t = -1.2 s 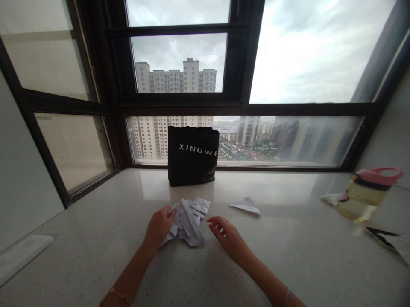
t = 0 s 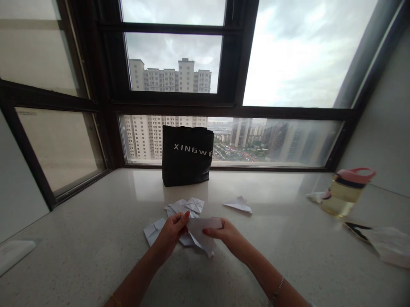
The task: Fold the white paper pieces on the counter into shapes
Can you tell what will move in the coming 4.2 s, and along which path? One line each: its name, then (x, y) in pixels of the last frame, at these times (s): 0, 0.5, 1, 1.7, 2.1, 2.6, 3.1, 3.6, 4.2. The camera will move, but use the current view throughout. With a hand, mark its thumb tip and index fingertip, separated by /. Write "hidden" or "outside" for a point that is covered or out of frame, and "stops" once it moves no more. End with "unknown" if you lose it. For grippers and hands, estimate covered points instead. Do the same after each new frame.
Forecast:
white paper airplane: (203, 232) (239, 202) stops
long white folded paper boat: hidden (199, 239) (199, 239) (199, 239) (197, 226) (208, 243) (204, 221) (211, 221) (212, 218)
left hand: (189, 213)/(188, 226) (190, 221)/(190, 229) (189, 221)/(189, 230) (176, 212)/(177, 215) (181, 216)/(182, 213) (191, 217)/(194, 222) (177, 214)/(178, 215) (179, 234)/(189, 225) (176, 219)/(181, 216)
right hand: (203, 235)/(201, 232) (240, 199)/(243, 199) (239, 205)/(241, 201) (234, 202)/(236, 193) (204, 240)/(200, 220) (211, 234)/(203, 239) (209, 222)/(208, 219) (215, 217)/(214, 216) (213, 218)/(211, 218)

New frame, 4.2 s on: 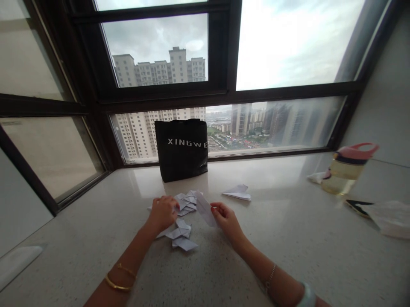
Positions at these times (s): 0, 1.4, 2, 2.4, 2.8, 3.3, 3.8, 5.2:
long white folded paper boat: (206, 209) (206, 208) (197, 217) (199, 216) (205, 213) (207, 214) (208, 213) (210, 218)
long white folded paper boat: (166, 229) (188, 207) (195, 220) (198, 219) hidden hidden hidden hidden
long white folded paper boat: hidden (175, 200) (175, 200) (175, 200) (175, 200) (175, 200) (179, 199) (195, 221)
left hand: (175, 213)/(180, 210) (188, 213)/(184, 208) (202, 231)/(199, 215) (196, 220)/(199, 217) (181, 214)/(183, 203) (189, 209)/(195, 208) (170, 192)/(170, 188) (190, 220)/(193, 217)
right hand: (211, 209)/(209, 209) (210, 207)/(210, 205) (203, 216)/(203, 215) (202, 217)/(203, 208) (209, 211)/(209, 213) (213, 213)/(213, 216) (212, 210)/(211, 212) (212, 216)/(214, 217)

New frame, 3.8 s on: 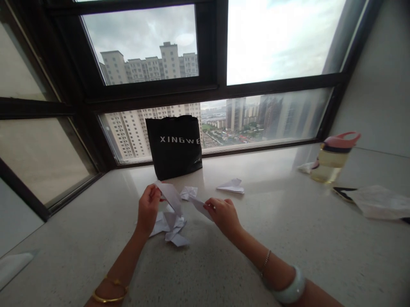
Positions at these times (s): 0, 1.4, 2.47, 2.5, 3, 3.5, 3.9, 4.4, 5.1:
long white folded paper boat: (202, 208) (202, 213) (208, 211) (209, 210) (231, 203) (233, 198) stops
long white folded paper boat: (170, 196) (187, 216) hidden hidden hidden hidden hidden hidden hidden
square white origami piece: hidden hidden hidden hidden (164, 225) (164, 225) (164, 225) (164, 225) (155, 222)
left hand: (162, 190)/(163, 186) (183, 216)/(187, 213) (203, 212)/(198, 214) (203, 211)/(198, 213) (222, 199)/(217, 203) (224, 195)/(217, 193) (221, 191)/(212, 185) (167, 194)/(166, 201) (168, 208)/(167, 214)
right hand: (205, 205)/(205, 207) (205, 210)/(207, 212) (210, 208)/(208, 210) (211, 207)/(208, 209) (240, 200)/(240, 200) (243, 196)/(246, 191) (245, 195)/(246, 190) (221, 195)/(216, 193) (195, 212)/(192, 208)

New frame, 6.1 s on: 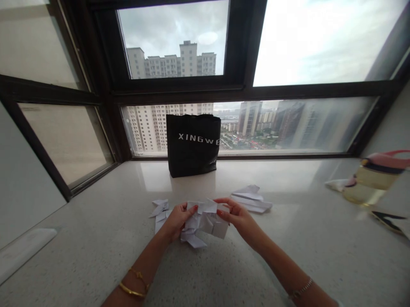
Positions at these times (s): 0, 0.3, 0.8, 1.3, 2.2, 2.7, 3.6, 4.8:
square white origami piece: (201, 213) (207, 220) (208, 220) (209, 217) (210, 218) (215, 215) (214, 221) hidden
square white origami piece: (161, 222) (161, 222) (161, 222) (161, 222) (161, 222) (173, 223) (204, 220) (211, 218)
left hand: (200, 207)/(201, 208) (205, 205)/(210, 211) (216, 231)/(215, 215) (212, 219)/(210, 210) (210, 212)/(213, 210) (183, 216)/(182, 205) (200, 203)/(206, 207) (208, 211)/(208, 204)
right hand: (217, 212)/(213, 204) (214, 215)/(210, 209) (216, 216)/(210, 210) (211, 221)/(210, 204) (213, 220)/(211, 209) (217, 211)/(225, 219) (212, 216)/(218, 221) (221, 206)/(222, 211)

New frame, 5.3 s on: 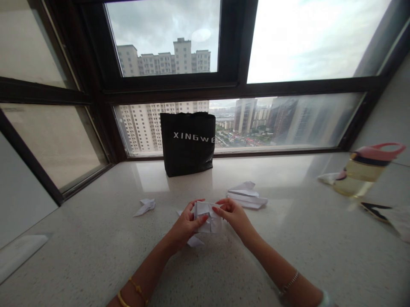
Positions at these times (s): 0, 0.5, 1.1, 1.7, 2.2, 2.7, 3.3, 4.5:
square white origami piece: (208, 217) (208, 216) (207, 213) (196, 206) (211, 214) (207, 216) (205, 213) (258, 221)
left hand: (208, 217)/(204, 202) (208, 216)/(205, 202) (200, 205)/(206, 205) (193, 200)/(194, 199) (206, 210)/(206, 200) (202, 208)/(199, 207) (201, 207)/(189, 195) (170, 205)/(174, 201)
right hand: (213, 207)/(218, 206) (212, 209)/(216, 202) (216, 206)/(220, 213) (228, 196)/(233, 202) (217, 204)/(222, 207) (213, 209)/(218, 211) (212, 210)/(210, 210) (260, 208)/(262, 204)

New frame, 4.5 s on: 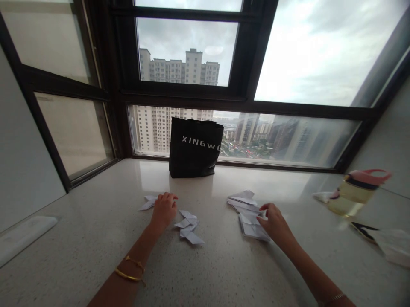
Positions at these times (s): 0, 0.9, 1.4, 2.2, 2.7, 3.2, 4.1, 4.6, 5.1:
white origami butterfly: (149, 202) (181, 207) (202, 210) (206, 212) hidden hidden hidden hidden hidden
white origami butterfly: (193, 238) (199, 220) (205, 216) (207, 213) (212, 210) (212, 212) (221, 218) (267, 259) (261, 265)
white origami butterfly: (186, 222) (186, 222) hidden hidden (188, 219) (207, 213) (223, 218) hidden hidden
left hand: (173, 203)/(177, 200) (159, 201)/(160, 201) (202, 204)/(204, 202) (204, 211)/(203, 210) (188, 219)/(183, 212) (209, 215)/(210, 205) (214, 212)/(212, 215) (257, 255)/(255, 256) (233, 230)/(234, 226)
right hand: (257, 216)/(260, 212) (197, 230)/(203, 232) (203, 216)/(203, 227) (211, 210)/(211, 213) (216, 206)/(214, 211) (213, 208)/(211, 211) (221, 212)/(223, 214) (265, 248)/(272, 245) (256, 232)/(248, 224)

